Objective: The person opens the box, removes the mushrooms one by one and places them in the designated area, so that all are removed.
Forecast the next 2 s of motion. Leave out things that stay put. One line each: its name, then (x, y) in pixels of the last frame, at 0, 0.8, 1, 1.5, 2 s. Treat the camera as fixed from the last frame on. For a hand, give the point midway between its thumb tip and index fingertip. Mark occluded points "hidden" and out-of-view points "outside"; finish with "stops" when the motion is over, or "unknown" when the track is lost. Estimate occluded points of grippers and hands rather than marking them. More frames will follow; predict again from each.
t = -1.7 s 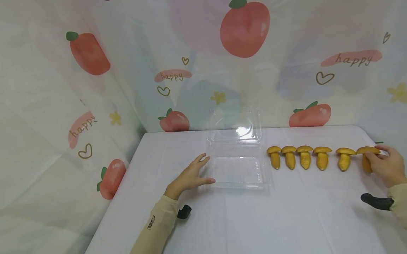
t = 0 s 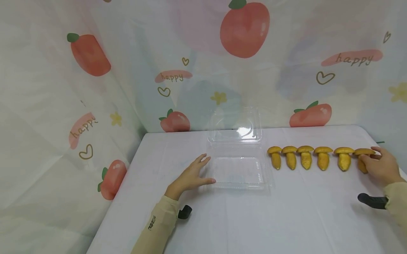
right hand: (375, 153) (381, 154) (381, 152) (374, 147) (351, 145)

